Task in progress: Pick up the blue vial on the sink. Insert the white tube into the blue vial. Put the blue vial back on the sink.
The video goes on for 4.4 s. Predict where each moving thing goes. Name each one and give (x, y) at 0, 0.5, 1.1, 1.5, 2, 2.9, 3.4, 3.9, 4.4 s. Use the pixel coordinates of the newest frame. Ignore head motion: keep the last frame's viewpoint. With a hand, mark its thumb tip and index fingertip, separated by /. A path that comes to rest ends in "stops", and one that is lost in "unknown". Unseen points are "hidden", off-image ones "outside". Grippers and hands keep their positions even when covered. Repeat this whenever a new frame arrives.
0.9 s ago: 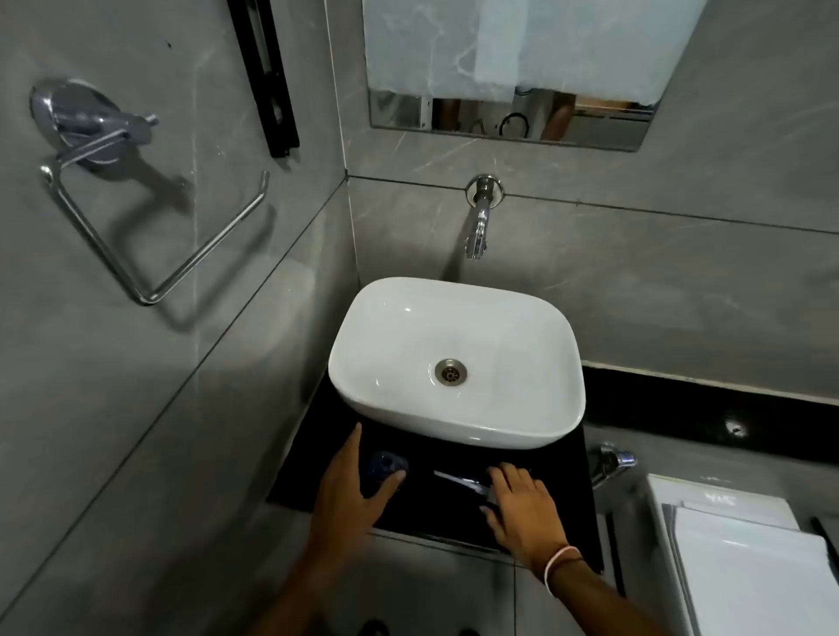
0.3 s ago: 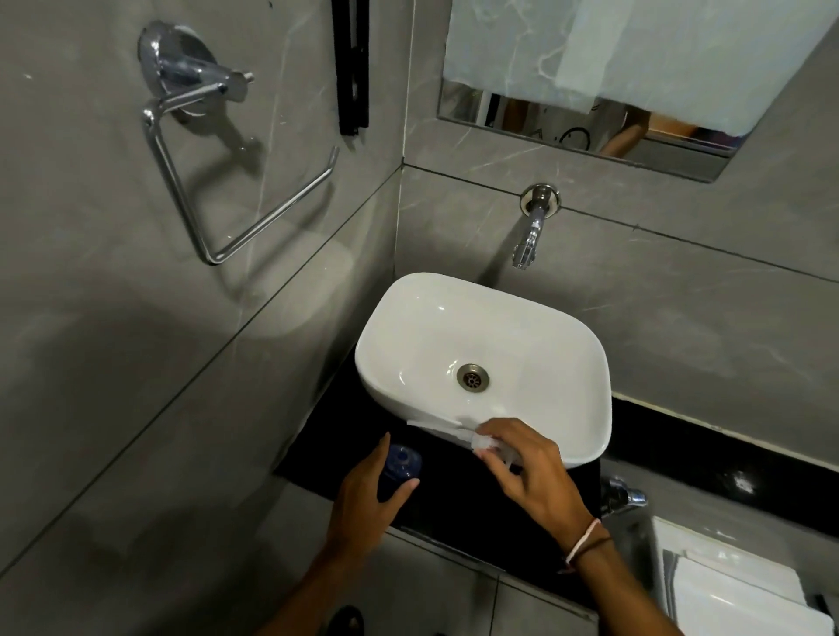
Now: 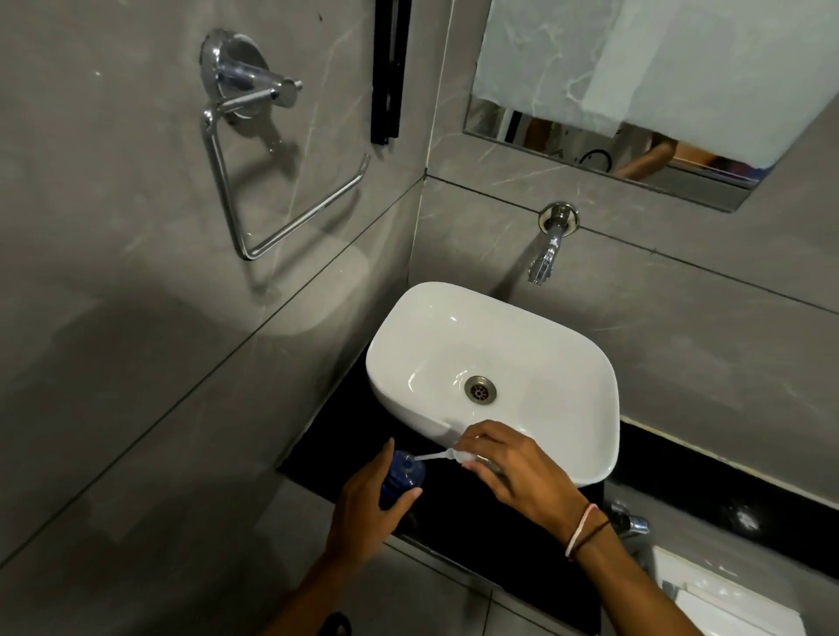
white pump cap with tube: (454, 455) (436, 456) (407, 458) stops
right hand: (467, 456)/(453, 444) (448, 452)/(432, 443) (409, 462)/(401, 446) (415, 473)/(420, 464) (400, 476)/(403, 445) (403, 473)/(408, 440) (408, 468)/(404, 461) (403, 467)/(402, 459) (401, 465)/(400, 454)

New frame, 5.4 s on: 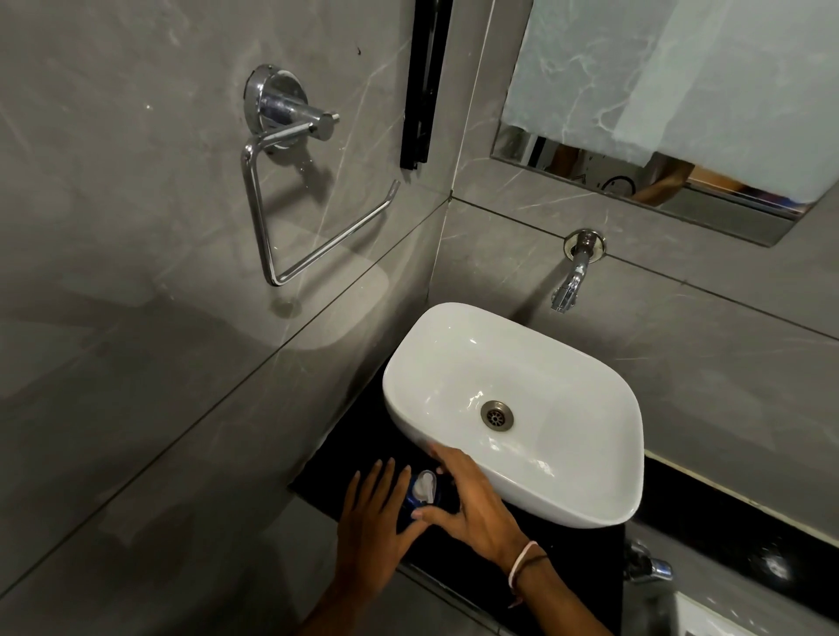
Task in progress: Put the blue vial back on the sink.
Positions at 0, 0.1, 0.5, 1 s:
right hand: (414, 506)/(423, 448) (420, 508)/(421, 448) (413, 498)/(423, 482) (418, 496)/(428, 464)

